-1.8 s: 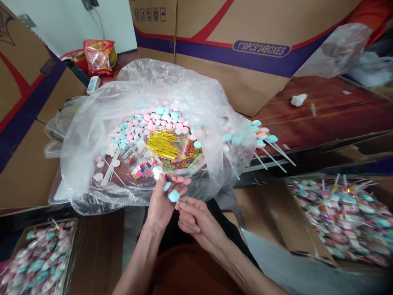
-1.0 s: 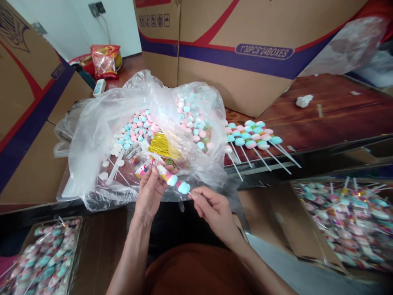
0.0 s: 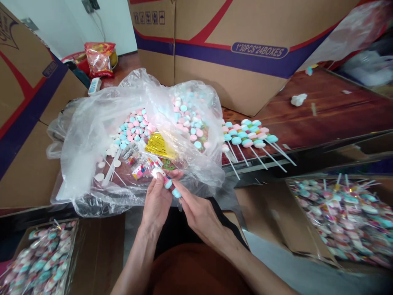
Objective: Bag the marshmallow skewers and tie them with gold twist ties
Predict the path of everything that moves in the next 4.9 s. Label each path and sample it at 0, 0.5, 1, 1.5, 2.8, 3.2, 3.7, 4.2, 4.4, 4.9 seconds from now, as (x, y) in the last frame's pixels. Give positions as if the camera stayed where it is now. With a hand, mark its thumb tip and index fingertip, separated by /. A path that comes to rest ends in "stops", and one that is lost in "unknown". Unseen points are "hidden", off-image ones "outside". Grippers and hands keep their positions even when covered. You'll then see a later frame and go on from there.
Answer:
marshmallow skewer with blue base: (169, 184) (170, 184) (173, 178) (167, 179) (158, 170) (150, 171) (135, 173) (119, 169) (131, 167) (136, 164)
clear printed candy wrapper: (160, 174) (161, 175) (167, 171) (161, 171) (154, 165) (146, 168) (132, 171) (116, 165) (130, 163) (135, 160)
left hand: (162, 171)/(169, 172) (166, 173)/(173, 174) (172, 176)/(178, 176) (160, 166)/(170, 168) (169, 177)/(174, 175) (154, 179)/(163, 175) (150, 179)/(156, 176) (126, 178)/(130, 189) (134, 178)/(137, 188) (137, 174)/(142, 182)
right hand: (183, 199)/(171, 179) (181, 196)/(170, 179) (181, 189)/(176, 176) (175, 189)/(176, 185) (175, 196)/(175, 207) (169, 194)/(170, 205) (156, 186)/(159, 196) (156, 154)/(154, 158) (160, 147)/(159, 148) (161, 143)/(159, 145)

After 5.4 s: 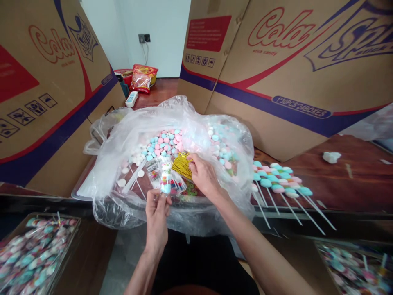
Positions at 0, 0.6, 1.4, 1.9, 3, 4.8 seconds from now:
marshmallow skewer with blue base: (165, 179) (165, 179) (166, 177) (166, 177) (169, 178) (190, 186)
clear printed candy wrapper: (165, 175) (165, 175) (166, 173) (166, 173) (169, 174) (192, 181)
gold twist tie: hidden hidden hidden (188, 159) (181, 179) (189, 201)
left hand: (166, 193)/(163, 197) (167, 192)/(162, 195) (168, 191)/(162, 194) (169, 191)/(163, 193) (172, 190)/(166, 193) (194, 203)/(186, 204)
right hand: (191, 165)/(186, 162) (190, 166)/(187, 169) (191, 166)/(186, 164) (192, 164)/(188, 164) (189, 176)/(186, 177) (203, 211)/(190, 205)

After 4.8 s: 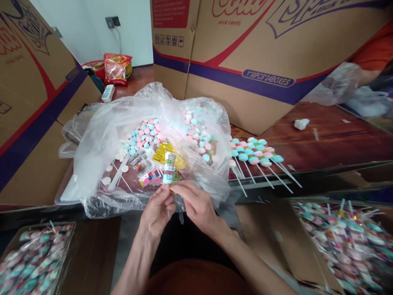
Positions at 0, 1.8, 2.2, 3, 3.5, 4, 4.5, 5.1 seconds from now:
clear printed candy wrapper: hidden (139, 166) (136, 167) (168, 190) (189, 190) (210, 185) (195, 179) (174, 177)
left hand: (172, 187)/(167, 189) (139, 170)/(139, 172) (138, 170)/(137, 170) (178, 191)/(170, 191) (187, 189)/(178, 192) (212, 183)/(200, 186) (191, 172)/(188, 178) (168, 172)/(174, 170)
right hand: (182, 193)/(169, 190) (239, 198)/(234, 197) (175, 217)/(169, 225) (189, 190)/(192, 203) (214, 192)/(223, 211) (236, 184)/(243, 204) (290, 161)/(288, 162) (282, 161)/(279, 163)

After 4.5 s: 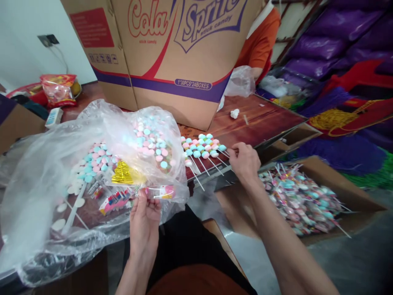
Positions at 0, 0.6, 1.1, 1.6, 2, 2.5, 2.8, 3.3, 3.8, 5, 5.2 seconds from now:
blue and pink marshmallow skewer: (217, 145) (218, 146) (175, 185) (158, 204) (153, 206) (148, 210) (144, 208) (121, 203) (110, 208) (101, 204) (101, 202)
clear printed candy wrapper: (150, 193) (132, 196) (124, 197) (121, 203) (128, 205) (134, 207) (131, 206) (116, 203) (105, 207) (96, 200) (96, 198)
gold twist tie: hidden hidden hidden hidden hidden hidden hidden hidden hidden (118, 164) (111, 173)
left hand: (143, 188)/(145, 193) (125, 194)/(130, 190) (118, 196)/(124, 195) (112, 199)/(119, 201) (117, 201)/(125, 203) (121, 203)/(127, 203) (125, 201)/(134, 200) (124, 203)/(132, 202) (121, 217)/(130, 210) (101, 221)/(107, 226) (100, 220)/(101, 222)
right hand: (230, 150)/(230, 151) (226, 150)/(226, 152) (200, 194)/(195, 198) (185, 205)/(180, 210) (177, 207)/(174, 214) (170, 212)/(167, 221) (163, 212)/(159, 220) (157, 223)/(161, 238) (126, 228)/(128, 233) (124, 167)/(117, 163) (109, 179)/(106, 176)

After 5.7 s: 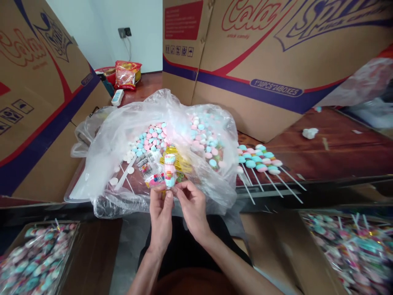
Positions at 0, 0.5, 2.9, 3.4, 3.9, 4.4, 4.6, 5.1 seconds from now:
blue and pink marshmallow skewer: (170, 174) (177, 179) hidden hidden hidden hidden hidden hidden
clear printed candy wrapper: (170, 169) (178, 174) hidden hidden hidden hidden hidden hidden
gold twist tie: (172, 189) (176, 197) hidden hidden hidden hidden hidden hidden
clear printed candy wrapper: hidden hidden (147, 169) (181, 185) (203, 191) (210, 193) (210, 190) (221, 193)
left hand: (171, 192)/(167, 189) (178, 195)/(174, 201) (149, 173)/(146, 171) (183, 188)/(175, 183) (208, 190)/(199, 191) (210, 188)/(200, 191) (206, 190)/(196, 190) (223, 189)/(207, 188)
right hand: (174, 187)/(175, 192) (179, 194)/(181, 199) (282, 210)/(280, 212) (190, 192)/(186, 191) (220, 194)/(221, 215) (228, 196)/(231, 218) (230, 196)/(242, 218) (241, 195)/(248, 218)

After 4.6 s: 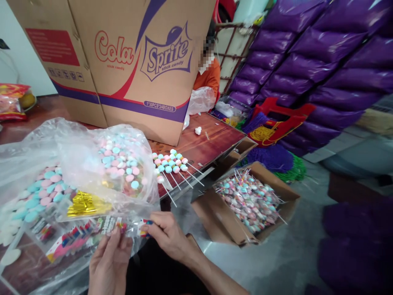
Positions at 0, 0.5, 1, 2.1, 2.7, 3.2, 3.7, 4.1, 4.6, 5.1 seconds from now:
marshmallow skewer with pink base: (181, 157) (181, 157) (181, 157) (130, 249) (117, 249) (113, 252) (111, 252) (104, 251) (82, 247) (78, 246)
clear printed candy wrapper: (125, 226) (135, 224) (116, 222) (86, 244) (93, 246) (94, 248) (94, 249) (91, 246) (76, 247) (76, 243)
left hand: (121, 228)/(117, 231) (132, 220)/(125, 222) (105, 217)/(108, 220) (64, 243)/(75, 237) (74, 244)/(87, 242) (72, 246)/(82, 243) (79, 245)/(88, 240) (91, 243)/(99, 238) (93, 247)/(104, 242) (98, 250)/(113, 240)
right hand: (140, 223)/(159, 237) (151, 215)/(164, 234) (191, 165)/(191, 164) (159, 242)/(155, 253) (145, 251)/(143, 263) (140, 256)/(139, 273) (137, 256)/(134, 270) (130, 256)/(126, 271) (119, 261)/(122, 280) (104, 266)/(112, 285)

